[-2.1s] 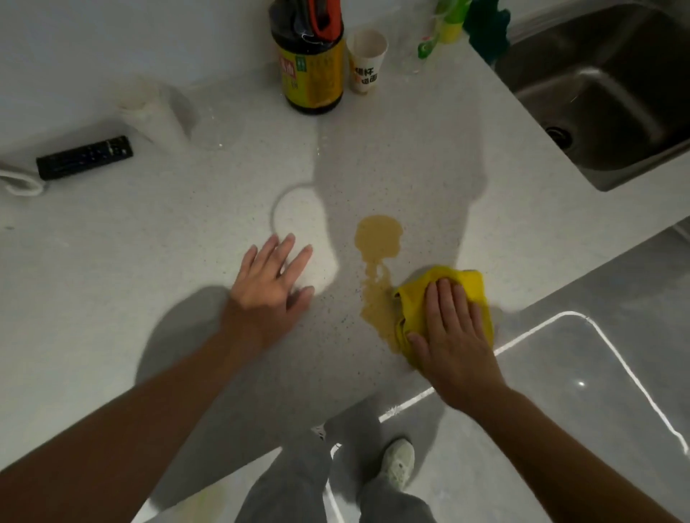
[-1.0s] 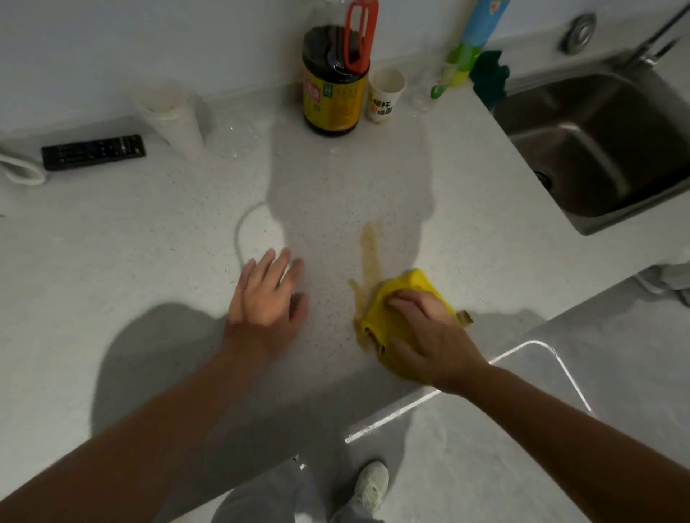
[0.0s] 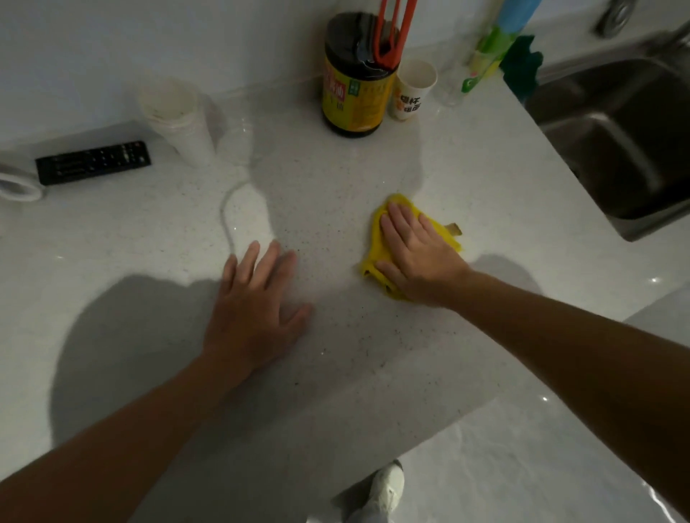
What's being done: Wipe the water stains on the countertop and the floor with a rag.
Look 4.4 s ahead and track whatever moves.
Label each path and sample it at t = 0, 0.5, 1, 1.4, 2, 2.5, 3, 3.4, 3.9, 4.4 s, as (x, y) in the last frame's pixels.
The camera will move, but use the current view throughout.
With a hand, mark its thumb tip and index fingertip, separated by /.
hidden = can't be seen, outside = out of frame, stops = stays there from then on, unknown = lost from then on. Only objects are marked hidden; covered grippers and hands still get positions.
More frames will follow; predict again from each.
yellow rag: (410, 248) (415, 327) (378, 335) (487, 361) (408, 222) (448, 355) (348, 286) outside outside outside
left hand: (307, 303)/(288, 253) (303, 300)/(287, 254) (294, 297)/(288, 258) (311, 352)/(311, 308) (278, 332)/(270, 286) (269, 330)/(269, 291) (260, 329)/(261, 303) outside outside outside
right hand: (379, 263)/(391, 220) (377, 338)/(401, 289) (347, 358)/(359, 302) (455, 360)/(489, 327) (374, 227)/(402, 196) (415, 362)/(439, 313) (313, 307)/(339, 262) (311, 520)/outside outside outside

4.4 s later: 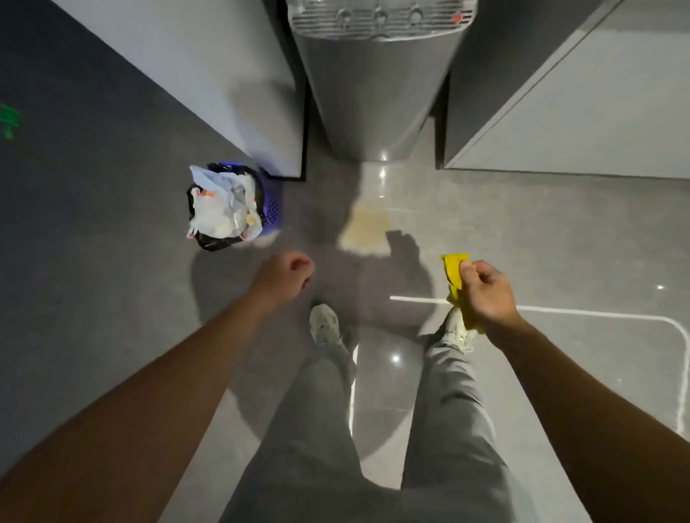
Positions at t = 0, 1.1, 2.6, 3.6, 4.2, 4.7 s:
yellow rag: (459, 286) (394, 245) (381, 226) (354, 243) (340, 208) (344, 235)
left hand: (312, 268)/(312, 277) (337, 249)/(331, 221) (328, 254)/(316, 221) (337, 248)/(341, 243) (349, 217)/(341, 198) (347, 247)/(347, 229)
right hand: (461, 265)/(461, 288) (386, 250)/(393, 241) (365, 229)/(382, 216) (349, 245)/(362, 227) (388, 262)/(407, 228) (403, 267)/(430, 234)

